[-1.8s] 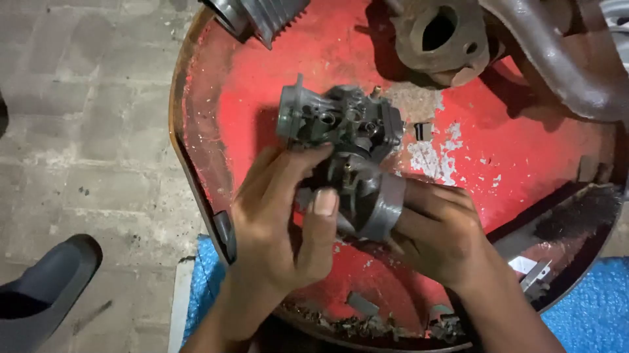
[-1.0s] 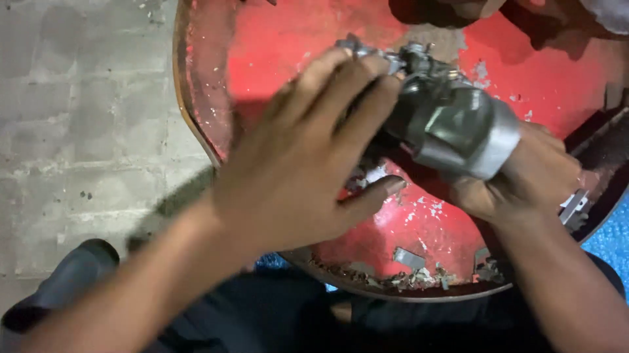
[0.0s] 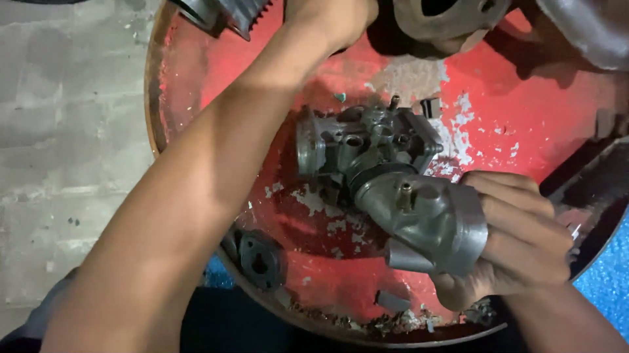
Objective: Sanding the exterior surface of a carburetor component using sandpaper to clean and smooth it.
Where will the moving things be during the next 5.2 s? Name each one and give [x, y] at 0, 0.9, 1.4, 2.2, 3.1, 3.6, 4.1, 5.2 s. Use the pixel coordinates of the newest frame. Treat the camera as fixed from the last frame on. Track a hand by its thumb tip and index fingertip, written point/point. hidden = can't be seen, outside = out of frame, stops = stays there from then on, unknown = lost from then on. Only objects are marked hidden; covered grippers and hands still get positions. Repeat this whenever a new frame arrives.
grey metal carburetor with intake elbow: [383, 176] [384, 134] [365, 132] [362, 148] stops
folded sandpaper piece: hidden [459, 218] [437, 220] [507, 202] [519, 71] [524, 76] [529, 17] [501, 35]
left hand: outside/[362, 16] [382, 216]/[371, 205] [375, 231]/[365, 215] [426, 202]/[410, 168] [537, 134]/[505, 110] [541, 73]/[527, 71] [493, 4]/[438, 36] [522, 28]/outside
right hand: [446, 271]/[474, 247] [455, 274]/[440, 239] [398, 266]/[409, 278] [543, 166]/[577, 179] [494, 124]/[525, 89] [500, 124]/[511, 124] [524, 70]/[544, 25] [496, 25]/[518, 38]

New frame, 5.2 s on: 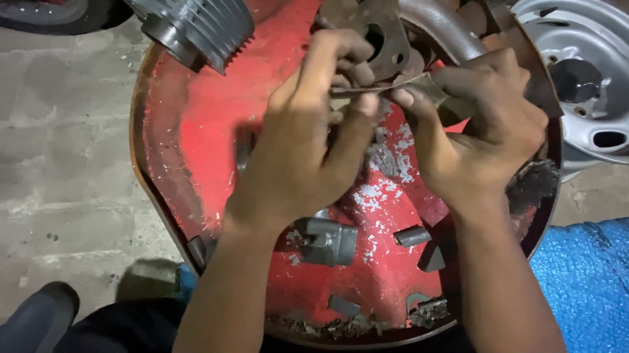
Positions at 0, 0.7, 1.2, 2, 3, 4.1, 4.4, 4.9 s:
folded sandpaper piece: [393, 90] [384, 102] [323, 92] [374, 87] [302, 60] [381, 91] [386, 84] [397, 100]
torn beige sandpaper scrap: hidden hidden [390, 143] hidden [418, 132] stops
left hand: [374, 92]/[369, 62] [398, 103]/[371, 111] [342, 57]/[330, 86] [381, 94]/[383, 86] [277, 35]/[296, 18] [360, 87]/[353, 122] [382, 92]/[388, 70] [362, 81]/[391, 61]
right hand: [400, 82]/[420, 91] [402, 108]/[406, 147] [375, 119]/[380, 126] [418, 94]/[411, 105] [397, 108]/[414, 140] [394, 118]/[388, 91] [402, 102]/[393, 97] [384, 124]/[381, 113]

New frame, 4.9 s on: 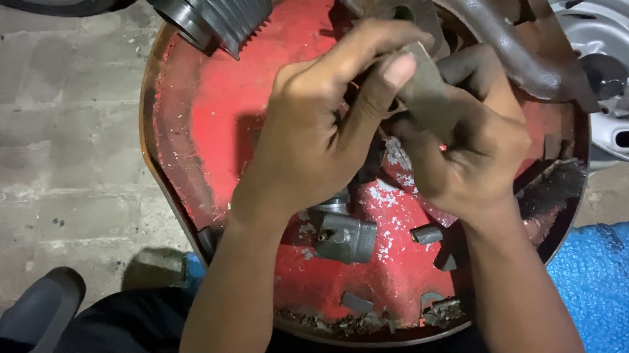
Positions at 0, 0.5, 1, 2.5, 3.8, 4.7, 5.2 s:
grey metal carburetor with intake elbow: [342, 196] [342, 196] [341, 174] [337, 181] [345, 180] [342, 180] [336, 183]
folded sandpaper piece: [428, 90] [407, 74] [369, 102] [366, 107] [366, 115] [367, 130] [359, 132]
left hand: [400, 66]/[426, 46] [373, 80]/[355, 87] [325, 85]/[320, 130] [318, 93]/[297, 133] [319, 96]/[302, 139] [312, 98]/[292, 143] [319, 101]/[300, 143]
right hand: [408, 116]/[404, 105] [398, 93]/[393, 74] [364, 129]/[361, 133] [359, 157]/[347, 123] [354, 194]/[352, 121] [381, 186]/[377, 130] [359, 172]/[352, 156]

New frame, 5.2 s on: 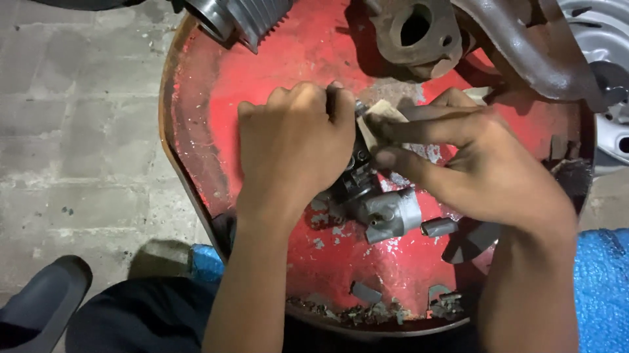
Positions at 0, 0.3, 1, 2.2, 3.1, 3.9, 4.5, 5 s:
folded sandpaper piece: [380, 123] [449, 132] [397, 120] [388, 110] [399, 133] [439, 99] [399, 155] [403, 132]
left hand: [341, 93]/[319, 135] [345, 97]/[326, 153] [347, 102]/[330, 149] [361, 84]/[323, 137] [358, 82]/[328, 139] [370, 87]/[330, 149] [368, 96]/[335, 138] [369, 102]/[335, 140]
right hand: [379, 161]/[371, 146] [433, 132]/[434, 122] [367, 131]/[377, 111] [365, 118]/[410, 133] [360, 150]/[424, 156] [399, 93]/[438, 97] [378, 168]/[408, 164] [380, 137]/[438, 145]

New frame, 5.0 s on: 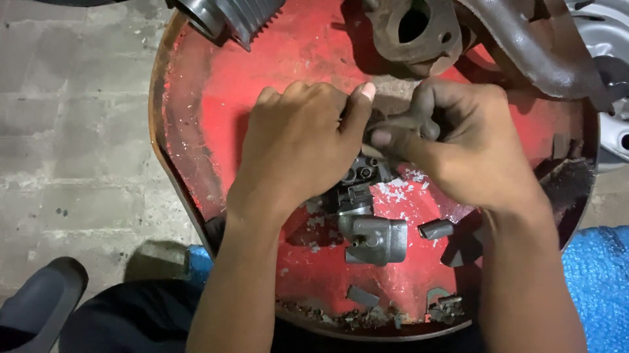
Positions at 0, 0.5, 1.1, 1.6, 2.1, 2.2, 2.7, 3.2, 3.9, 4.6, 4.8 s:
folded sandpaper piece: [401, 129] [396, 160] [398, 157] [406, 125] [406, 133] [405, 127] [416, 110] [417, 118] [417, 143] [418, 141] [407, 116]
left hand: [366, 99]/[332, 138] [365, 95]/[330, 144] [360, 99]/[328, 141] [366, 100]/[334, 140] [365, 100]/[332, 142] [365, 100]/[329, 137] [364, 99]/[333, 136] [359, 96]/[330, 143] [355, 96]/[329, 139] [353, 94]/[326, 131] [353, 96]/[334, 124]
right hand: [377, 135]/[437, 144] [376, 180]/[430, 174] [375, 178]/[414, 177] [386, 126]/[428, 144] [382, 143]/[421, 162] [379, 138]/[440, 149] [400, 114]/[420, 134] [406, 136]/[416, 121] [400, 141]/[429, 164] [403, 145]/[431, 168] [395, 118]/[423, 147]

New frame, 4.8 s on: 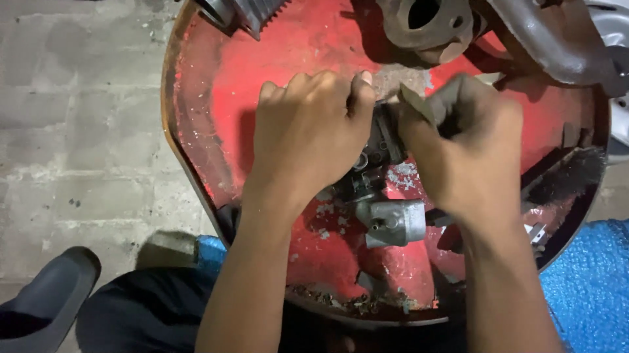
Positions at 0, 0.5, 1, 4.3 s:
grey metal carburetor with intake elbow: [369, 162] [370, 161] [371, 161] [306, 176]
folded sandpaper piece: [416, 104] [410, 98] [426, 125] [405, 82]
left hand: [361, 84]/[342, 114] [358, 85]/[336, 120] [361, 80]/[332, 122] [312, 210]/[304, 130]
right hand: [404, 106]/[431, 134] [399, 102]/[417, 126] [408, 125]/[440, 154] [411, 70]/[441, 47]

